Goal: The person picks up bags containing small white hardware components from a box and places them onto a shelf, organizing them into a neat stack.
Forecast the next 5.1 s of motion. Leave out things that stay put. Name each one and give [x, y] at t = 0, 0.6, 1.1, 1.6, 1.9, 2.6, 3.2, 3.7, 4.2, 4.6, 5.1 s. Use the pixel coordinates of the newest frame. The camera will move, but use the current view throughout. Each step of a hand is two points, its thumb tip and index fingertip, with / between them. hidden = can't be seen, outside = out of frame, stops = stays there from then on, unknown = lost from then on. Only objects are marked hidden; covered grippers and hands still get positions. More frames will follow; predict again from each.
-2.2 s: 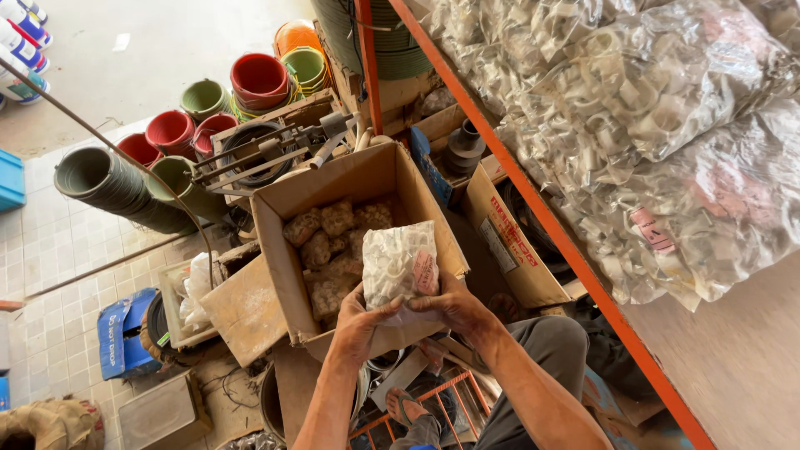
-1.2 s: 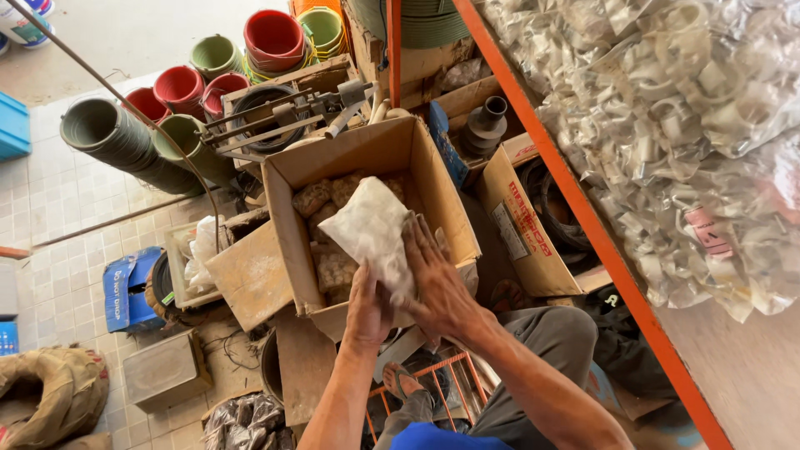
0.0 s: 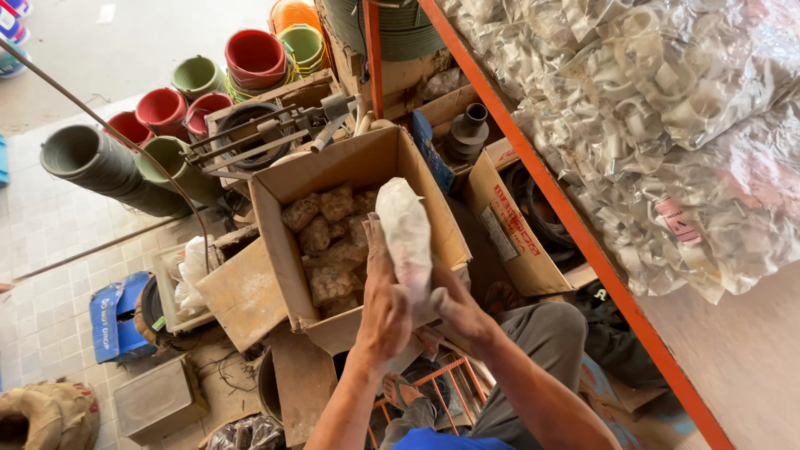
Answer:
clear bag of white clips with pink label: [405, 240] [431, 235] [491, 209] outside [795, 153] [758, 135] [760, 141] [747, 162] [767, 165] stops
left hand: [407, 294]/[384, 231] [444, 302]/[391, 225] [468, 253]/[453, 181] outside/[781, 46] outside [731, 37]/[725, 11] [778, 53]/[789, 3] outside [384, 230]/[384, 226] [362, 278]/[354, 284] [367, 285]/[349, 288]
right hand: [432, 294]/[399, 238] [446, 268]/[430, 261] [574, 231]/[558, 168] outside outside [769, 156]/[793, 80] [783, 184]/outside [768, 177]/outside [492, 332]/[491, 293] [404, 237]/[405, 236] [378, 216]/[385, 212]

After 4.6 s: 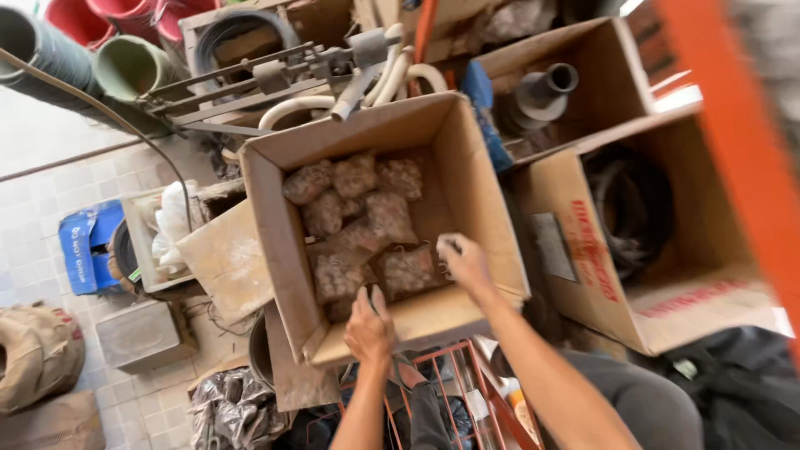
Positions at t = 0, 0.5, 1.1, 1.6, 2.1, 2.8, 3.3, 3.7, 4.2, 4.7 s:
clear bag of white clips with pink label: [400, 177] [395, 175] [389, 275] [398, 322] [428, 341] outside outside outside outside outside
left hand: [375, 297]/[362, 295] [380, 307]/[356, 303] [332, 272]/[370, 270] [413, 341]/[400, 321] [428, 384]/[413, 342] outside/[531, 386] unknown
right hand: [436, 250]/[435, 245] [395, 193]/[404, 185] [411, 307]/[411, 304] [398, 344]/[411, 317] [429, 361]/[441, 324] outside unknown

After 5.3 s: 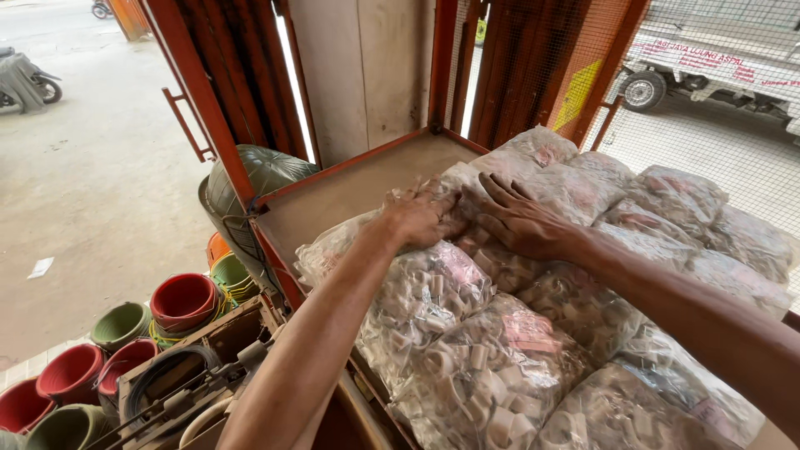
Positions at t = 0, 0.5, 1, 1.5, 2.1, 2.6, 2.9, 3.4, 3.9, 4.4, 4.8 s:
clear bag of white clips with pink label: [460, 194] [432, 198] hidden hidden hidden hidden hidden hidden hidden [438, 190] [438, 190]
clear bag of white clips with pink label: outside outside outside outside outside outside outside outside outside outside [414, 421]
left hand: [466, 230]/[459, 199] [437, 282]/[415, 244] [430, 282]/[403, 237] outside outside outside outside outside outside outside [344, 389]/[356, 376]
right hand: [479, 223]/[463, 195] [462, 222]/[446, 194] [413, 249]/[399, 218] unknown

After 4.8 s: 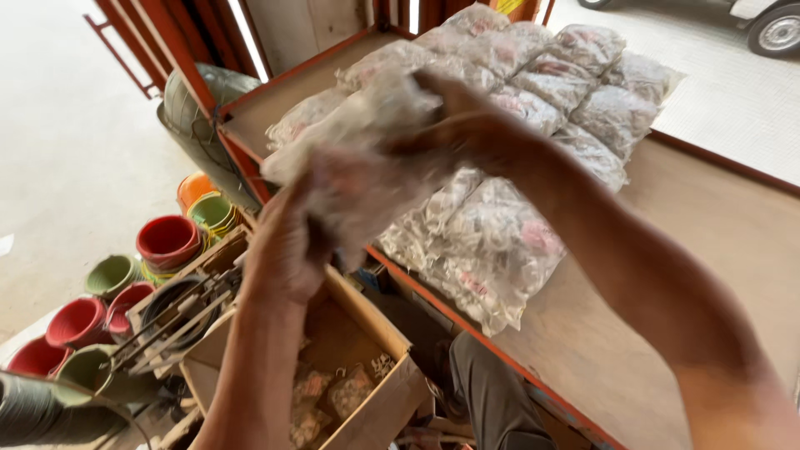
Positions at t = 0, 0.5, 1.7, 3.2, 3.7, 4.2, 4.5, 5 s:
clear bag of white clips with pink label: [369, 156] [593, 132] [606, 111] hidden hidden hidden hidden hidden
left hand: [323, 173]/[333, 180] [557, 152]/[541, 159] [579, 191]/[544, 153] [487, 203]/[480, 179] [292, 416]/[292, 423] [302, 429]/[290, 439] [299, 425]/[283, 436] [296, 419]/[292, 432]
right hand: [390, 152]/[386, 107] [606, 118]/[609, 104] [557, 146]/[547, 115] [509, 202]/[481, 185] [205, 323]/[204, 300] [309, 357]/[305, 361] [291, 335]/[294, 341] [303, 361]/[302, 346]

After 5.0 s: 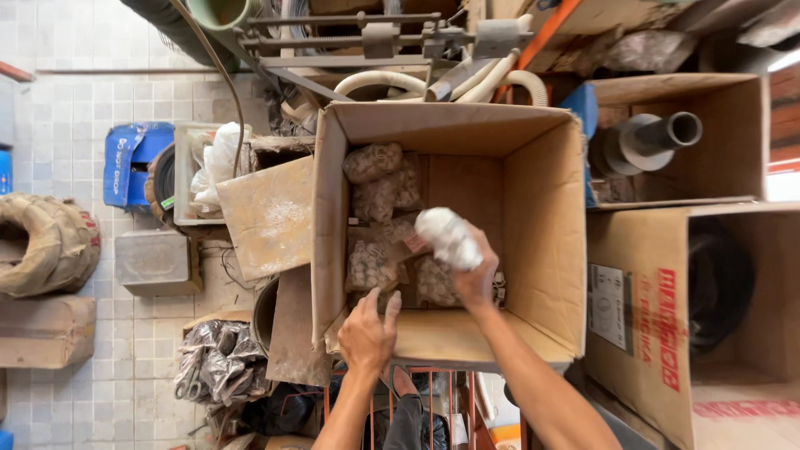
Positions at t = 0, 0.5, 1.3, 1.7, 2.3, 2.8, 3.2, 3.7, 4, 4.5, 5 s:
clear bag of white clips with pink label: [449, 239] [445, 334] [512, 406] outside outside outside outside outside outside outside hidden
left hand: [398, 307]/[378, 295] [433, 337]/[431, 299] [400, 371]/[429, 307] [480, 385]/[473, 346] outside/[526, 445] outside/[527, 444] outside outside outside outside unknown
right hand: [452, 252]/[462, 229] [464, 346]/[505, 289] [554, 375]/[549, 378] outside/[579, 415] [626, 415]/[625, 379] outside/[587, 444] outside outside outside outside unknown

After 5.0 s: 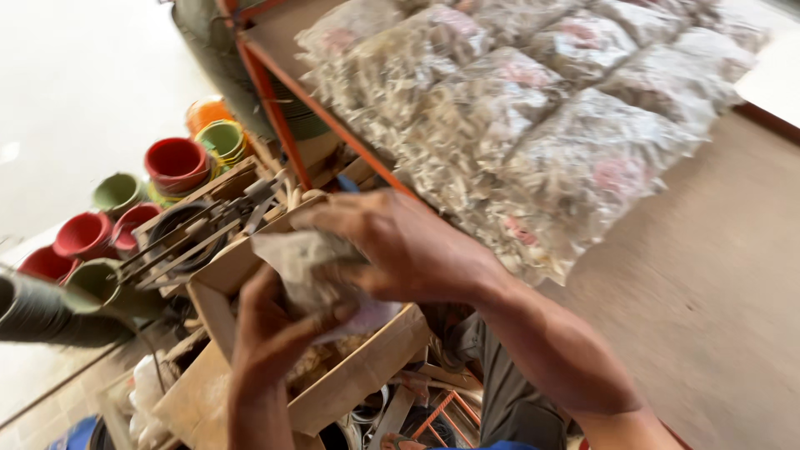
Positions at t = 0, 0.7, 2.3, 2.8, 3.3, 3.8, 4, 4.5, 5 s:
clear bag of white clips with pink label: [322, 275] outside outside outside hidden hidden hidden hidden hidden
left hand: [348, 320]/[331, 270] outside outside outside [233, 182]/[233, 178] [295, 356]/[286, 355] [290, 361]/[281, 360] [286, 359]/[278, 360] [292, 319]/[290, 316]
right hand: [335, 278]/[297, 234] outside outside outside unknown

